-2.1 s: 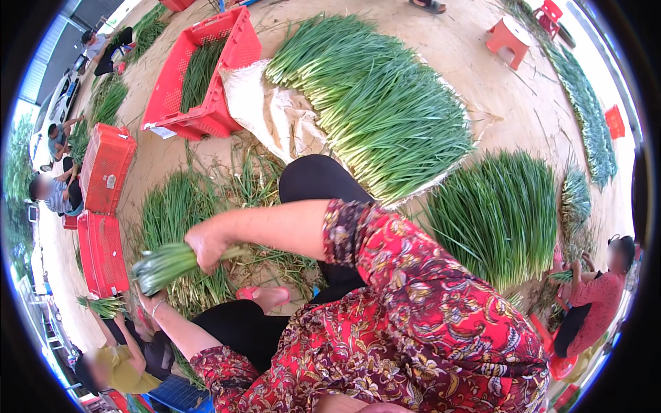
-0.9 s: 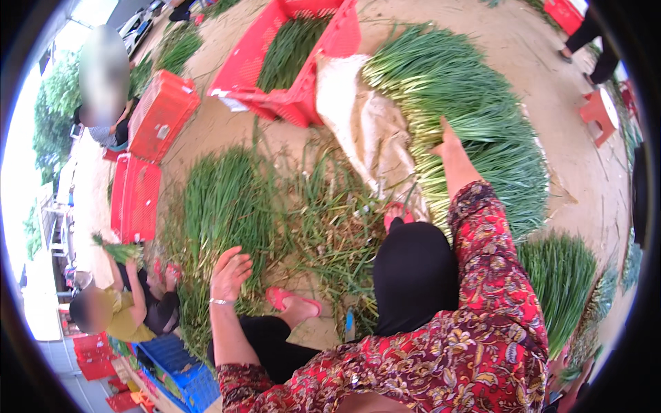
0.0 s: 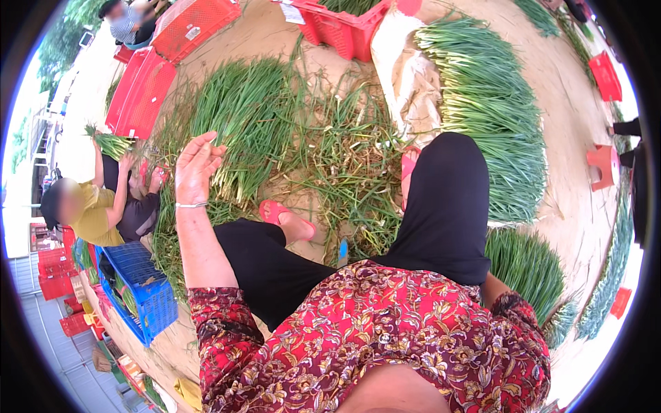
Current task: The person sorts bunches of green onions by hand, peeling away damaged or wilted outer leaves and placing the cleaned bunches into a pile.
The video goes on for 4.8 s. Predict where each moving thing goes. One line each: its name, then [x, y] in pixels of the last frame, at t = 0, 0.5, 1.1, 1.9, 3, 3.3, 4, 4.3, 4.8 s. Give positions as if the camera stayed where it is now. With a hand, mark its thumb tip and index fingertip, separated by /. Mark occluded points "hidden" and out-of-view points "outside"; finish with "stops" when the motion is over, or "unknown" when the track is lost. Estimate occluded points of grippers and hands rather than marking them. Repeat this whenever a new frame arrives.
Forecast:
green onion bunch with wilted outer leaves: hidden hidden hidden hidden [276, 135] [258, 141] [246, 132] [315, 125] [320, 149]
left hand: [206, 145]/[210, 135] [204, 201]/[206, 193] [233, 181]/[235, 179] [272, 187]/[277, 183] [264, 162]/[264, 162] [235, 159]/[238, 156] [219, 146]/[221, 145] [228, 169]/[231, 160] [265, 208]/[242, 193]
right hand: [464, 214]/[462, 217] [456, 226]/[455, 228] [445, 233]/[444, 235] [434, 237]/[433, 238] [440, 234]/[439, 234] [452, 220]/[451, 221] [256, 129]/[253, 170] [293, 135]/[288, 144] [316, 174]/[317, 181]

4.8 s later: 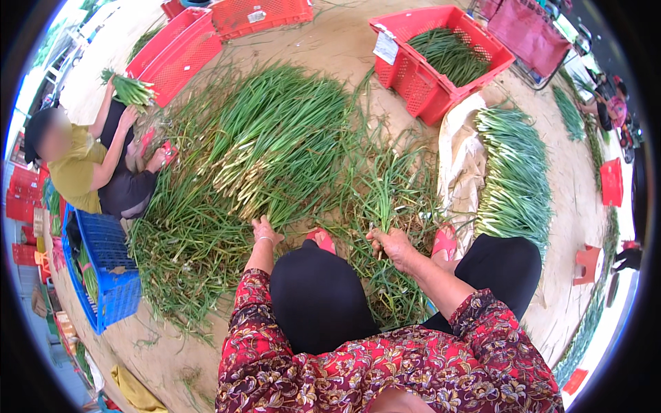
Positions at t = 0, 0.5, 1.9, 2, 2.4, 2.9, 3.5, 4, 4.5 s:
green onion bunch with wilted outer leaves: [384, 206] [387, 210] [345, 190] [345, 188] [347, 188] [352, 190] [359, 185] [423, 156] [451, 142]
left hand: [281, 238]/[260, 213] [287, 235]/[266, 216] [328, 217]/[339, 224] [328, 217]/[336, 224] [331, 224]/[335, 221] [326, 225]/[322, 209] [327, 223]/[320, 205] [297, 224]/[288, 208] [348, 204]/[329, 172]
right hand: [373, 231]/[370, 238] [375, 233]/[371, 241] [352, 216]/[341, 223] [351, 217]/[340, 225] [351, 221]/[346, 227] [353, 221]/[351, 225] [355, 217]/[353, 220] [435, 191]/[431, 194] [459, 198]/[458, 176]

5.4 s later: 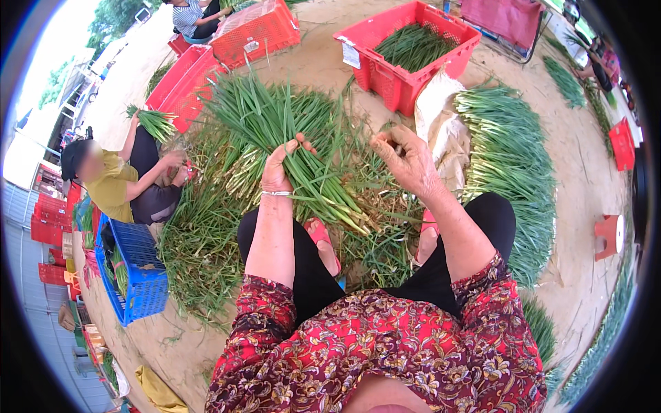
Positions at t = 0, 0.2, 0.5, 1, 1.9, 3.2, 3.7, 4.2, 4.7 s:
green onion bunch with wilted outer leaves: [289, 155] [294, 154] [280, 161] [274, 169] [226, 160] [398, 154] [368, 214] [321, 147] [366, 166]
left hand: [292, 143]/[299, 136] [298, 143]/[306, 138] [274, 139]/[283, 135] [260, 150]/[265, 146] [244, 153]/[229, 149] [356, 189]/[349, 181] [318, 168]/[369, 162] [335, 161]/[341, 152] [376, 206]/[376, 193]
right hand: [362, 158]/[367, 145] [347, 204]/[340, 161] [358, 240]/[345, 192] [371, 191]/[370, 184] [382, 175]/[384, 157] [374, 156]/[376, 157] [355, 202]/[340, 184] [364, 203]/[344, 190] [406, 119]/[402, 99]

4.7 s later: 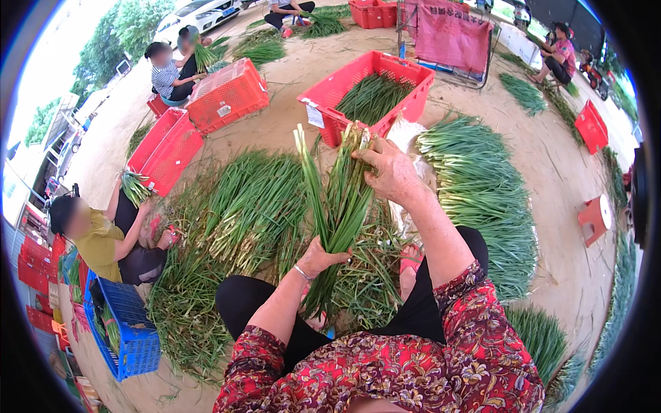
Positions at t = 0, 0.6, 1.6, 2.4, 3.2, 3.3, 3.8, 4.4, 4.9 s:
green onion bunch with wilted outer leaves: [336, 222] [319, 229] [326, 228] [331, 230] [316, 226] [308, 226] [305, 224] [322, 229] [317, 228]
left hand: [349, 257]/[348, 245] [336, 249]/[333, 236] [338, 259]/[335, 243] [337, 259]/[334, 240] [321, 252]/[318, 236] [317, 251]/[314, 238] [321, 247]/[316, 236] [337, 257]/[332, 241] [330, 255]/[325, 236]
right hand: [364, 175]/[359, 157] [438, 115]/[436, 111] [351, 184]/[381, 145] [374, 181]/[375, 148] [425, 130]/[421, 117] [438, 125]/[429, 111] [337, 201]/[338, 187] [355, 163]/[357, 170] [386, 143]/[393, 146]

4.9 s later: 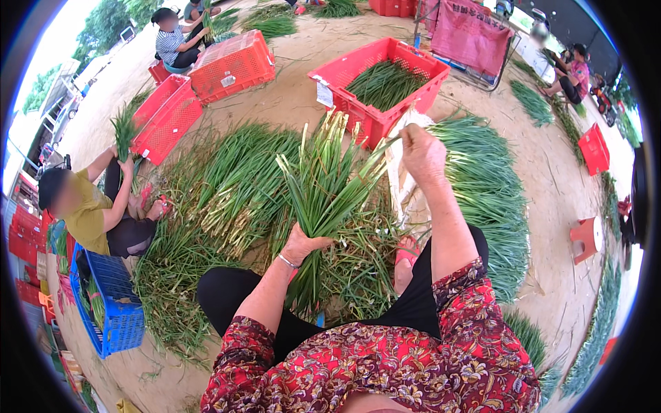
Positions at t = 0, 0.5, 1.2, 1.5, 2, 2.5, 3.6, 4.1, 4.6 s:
green onion bunch with wilted outer leaves: [320, 212] [295, 210] [307, 215] [293, 209] [309, 209] [303, 207] [321, 208] [331, 212] [336, 216]
left hand: [331, 241]/[328, 221] [311, 234]/[309, 217] [321, 235]/[315, 216] [309, 226]/[306, 218] [325, 234]/[321, 219] [323, 223]/[316, 206] [330, 228]/[327, 214] [336, 238]/[335, 224] [339, 244]/[340, 227]
right hand: [403, 132]/[410, 136] [401, 159]/[401, 146] [370, 150]/[366, 146] [403, 155]/[399, 139] [353, 173]/[355, 165] [341, 238]/[331, 234] [464, 116]/[454, 121] [372, 159]/[375, 140] [402, 136]/[401, 138]

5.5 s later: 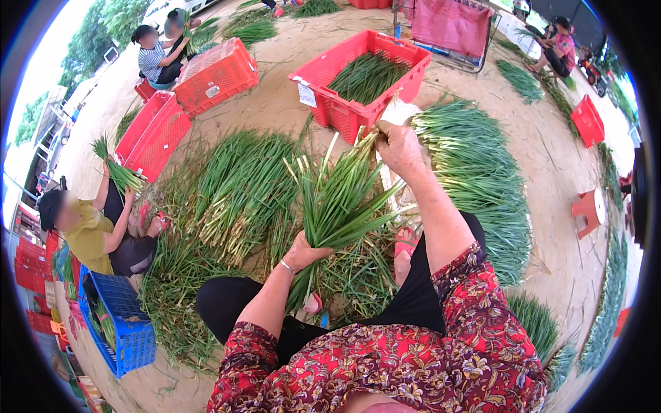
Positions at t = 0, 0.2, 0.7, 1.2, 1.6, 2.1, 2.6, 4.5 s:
green onion bunch with wilted outer leaves: [328, 219] [325, 219] [324, 220] [325, 218] [321, 218] [322, 217] [324, 221] [310, 217]
left hand: [333, 251]/[333, 234] [328, 249]/[329, 234] [330, 251]/[331, 234] [330, 248]/[329, 232] [329, 245]/[327, 230] [327, 242]/[324, 228] [325, 243]/[324, 224] [318, 249]/[319, 230]
right hand: [375, 133]/[376, 129] [397, 108]/[394, 110] [362, 144]/[368, 139] [377, 121]/[375, 130] [362, 148]/[367, 141] [376, 131]/[387, 130] [364, 150]/[381, 150] [372, 144]/[370, 142]

